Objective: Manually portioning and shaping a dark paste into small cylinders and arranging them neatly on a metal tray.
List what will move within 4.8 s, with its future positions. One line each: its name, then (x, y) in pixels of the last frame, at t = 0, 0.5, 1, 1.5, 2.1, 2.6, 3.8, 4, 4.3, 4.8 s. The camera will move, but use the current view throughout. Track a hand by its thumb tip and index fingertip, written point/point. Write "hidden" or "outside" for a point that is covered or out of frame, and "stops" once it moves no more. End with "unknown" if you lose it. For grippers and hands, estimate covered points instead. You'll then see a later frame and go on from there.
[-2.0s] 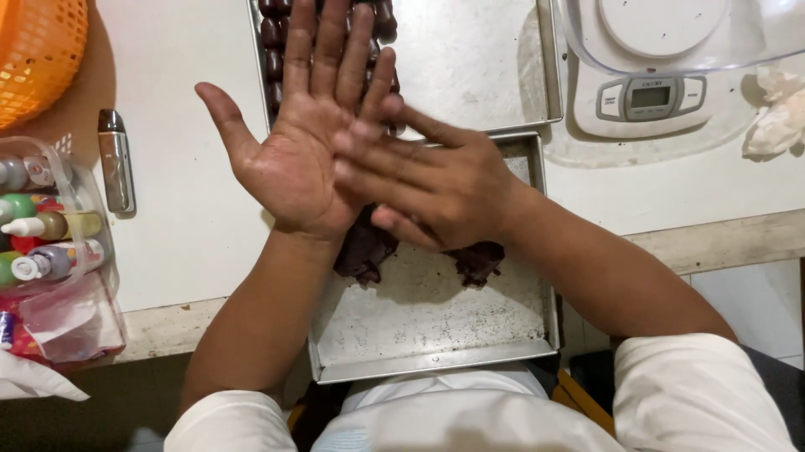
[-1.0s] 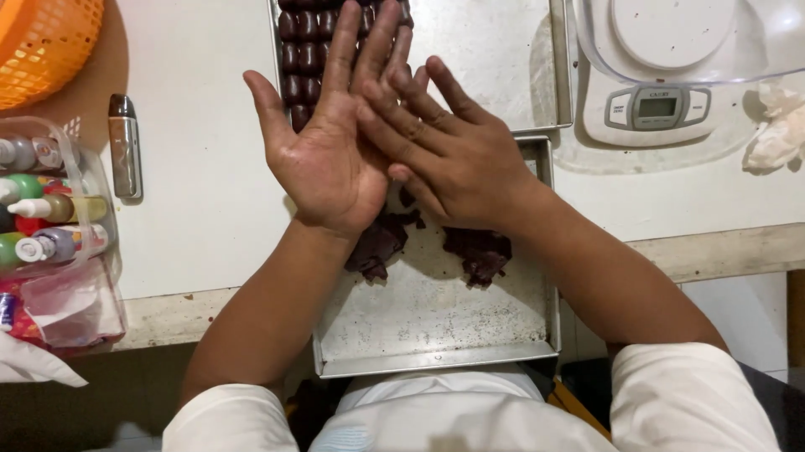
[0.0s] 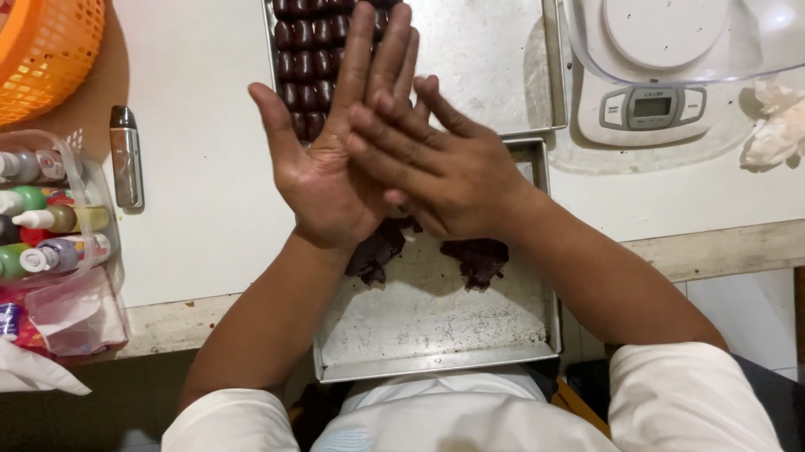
dark paste cylinder: hidden hidden hidden (362, 133) (363, 129) (333, 176) (384, 149) (391, 155) (401, 142) (430, 80)
left hand: (251, 93)/(365, 5) (217, 94)/outside (248, 82)/(361, 8) (228, 88)/(335, 4) (238, 89)/(341, 10) (238, 90)/(339, 7) (302, 68)/(402, 31) (321, 69)/(415, 42) (304, 68)/(388, 26) (179, 54)/(221, 11)
right hand: (381, 199)/(353, 144) (386, 192)/(354, 138) (376, 235)/(332, 201) (389, 168)/(363, 111) (387, 164)/(364, 103) (369, 256)/(324, 223) (391, 164)/(383, 106) (390, 171)/(376, 118) (397, 161)/(391, 113) (430, 104)/(434, 60)

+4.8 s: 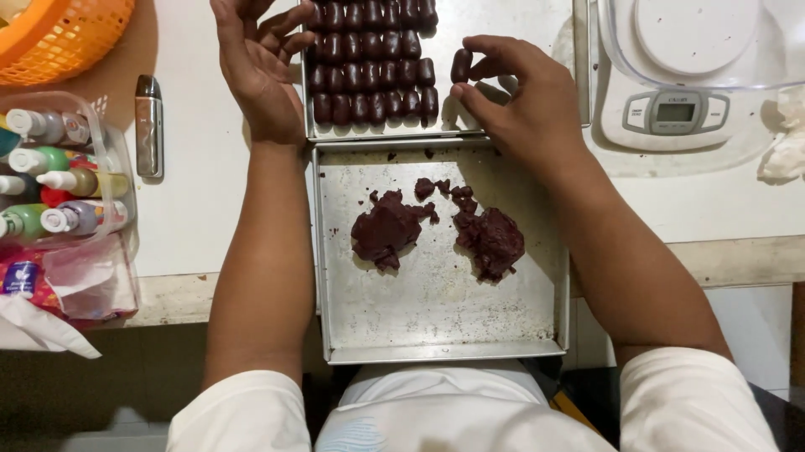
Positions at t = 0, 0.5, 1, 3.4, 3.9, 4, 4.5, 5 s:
dark paste cylinder: (460, 65) (437, 34) (431, 38) stops
left hand: (217, 17)/outside (217, 18)/outside (219, 17)/(275, 0) unknown
right hand: (458, 89)/(467, 44) (437, 56)/(434, 17) (447, 50)/(443, 13) (448, 216)/(455, 177) (464, 215)/(468, 180) (466, 207)/(469, 183) (453, 107)/(440, 79) (467, 92)/(444, 63)

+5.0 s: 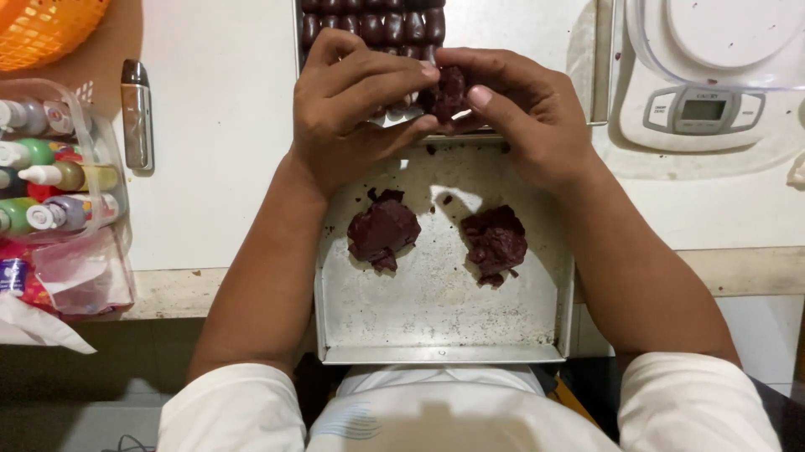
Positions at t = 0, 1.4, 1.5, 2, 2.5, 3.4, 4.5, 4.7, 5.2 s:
dark paste portion: (449, 93) (442, 106) (441, 106) (439, 108) (435, 126) (453, 120) (432, 163) hidden hidden
left hand: (446, 118)/(432, 77) (438, 132)/(424, 83) (440, 137)/(424, 75) (443, 134)/(433, 88) (445, 155)/(426, 105) (447, 139)/(439, 114) (402, 99)/(471, 32) (345, 69)/(450, 2) (334, 58)/outside
right hand: (467, 95)/(443, 61) (445, 125)/(439, 79) (446, 123)/(440, 83) (455, 109)/(440, 81) (452, 133)/(429, 108) (444, 131)/(447, 106) (427, 160)/(425, 135) (413, 136)/(403, 96) (388, 223)/(384, 127)

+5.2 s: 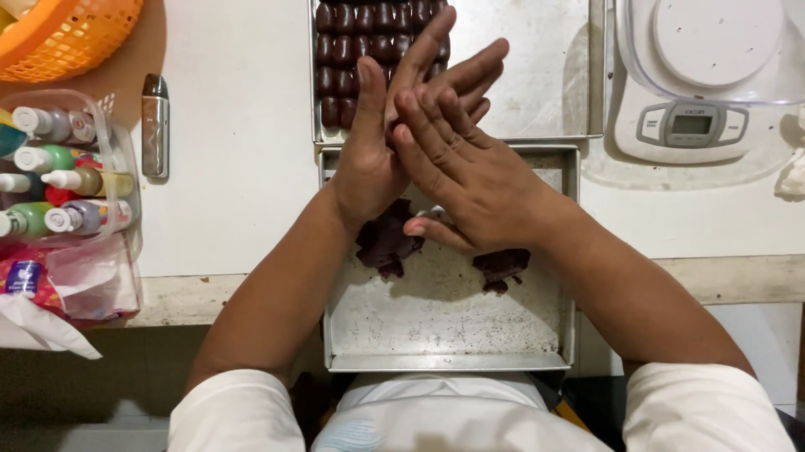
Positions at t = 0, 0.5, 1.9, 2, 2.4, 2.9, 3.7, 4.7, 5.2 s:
dark paste portion: hidden hidden (350, 162) (349, 162) (360, 149) (372, 141) (380, 127) (371, 137) hidden
left hand: (359, 67)/(453, 13) (330, 58)/outside (210, 72)/outside (241, 64)/outside (227, 69)/outside (230, 68)/outside (242, 64)/outside (227, 67)/outside (274, 53)/outside
right hand: (398, 228)/(396, 136) (406, 175)/(394, 103) (390, 232)/(350, 185) (387, 244)/(346, 189) (397, 205)/(363, 147) (400, 194)/(369, 136) (403, 178)/(374, 123) (402, 170)/(374, 121) (397, 238)/(348, 192)

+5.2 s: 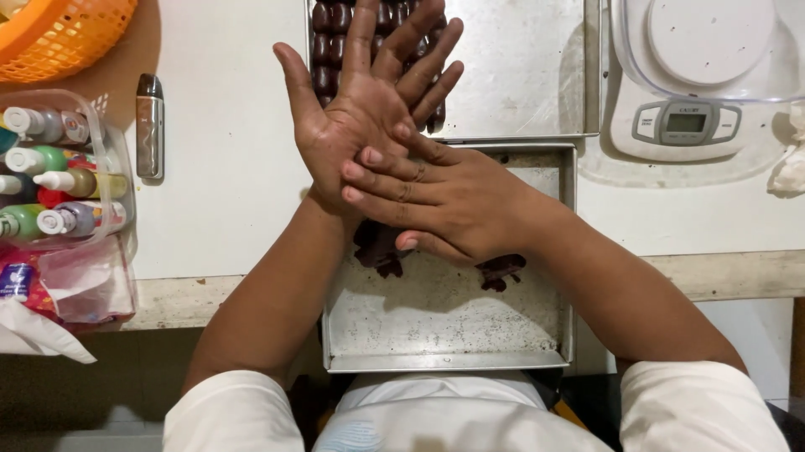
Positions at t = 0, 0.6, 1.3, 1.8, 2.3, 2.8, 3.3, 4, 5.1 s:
dark paste portion: hidden hidden hidden (362, 141) hidden hidden hidden (408, 140) (448, 78)
left hand: (276, 53)/outside (263, 59)/outside (258, 59)/outside (235, 58)/outside (262, 51)/outside (253, 61)/outside (255, 58)/outside (325, 40)/(435, 12) (445, 103)/(443, 60)
right hand: (399, 238)/(349, 193) (393, 190)/(370, 115) (400, 200)/(369, 131) (403, 210)/(371, 143) (399, 251)/(350, 204) (401, 194)/(369, 132) (400, 198)/(367, 146) (406, 153)/(399, 101) (448, 101)/(470, 45)

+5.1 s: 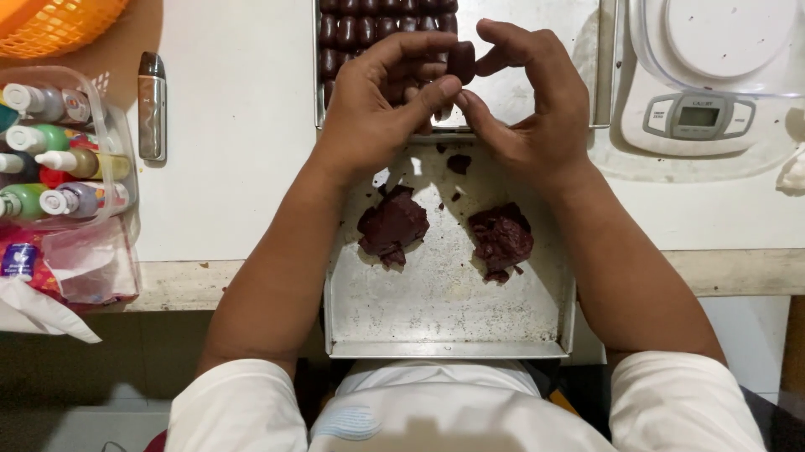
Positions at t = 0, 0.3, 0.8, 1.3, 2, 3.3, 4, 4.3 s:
dark paste portion: (460, 62) (449, 55) hidden hidden (460, 72) (465, 87) stops
left hand: (457, 87)/(455, 42) (447, 80)/(455, 35) (366, 23)/(464, 14) (353, 24)/(468, 16) (460, 92)/(460, 51) outside/(356, 5) outside outside
right hand: (459, 86)/(485, 27) (471, 90)/(465, 26) (419, 146)/(422, 54) (434, 125)/(438, 44) (456, 98)/(475, 37) (459, 102)/(465, 62) (456, 142)/(457, 132) (458, 164)/(452, 150)

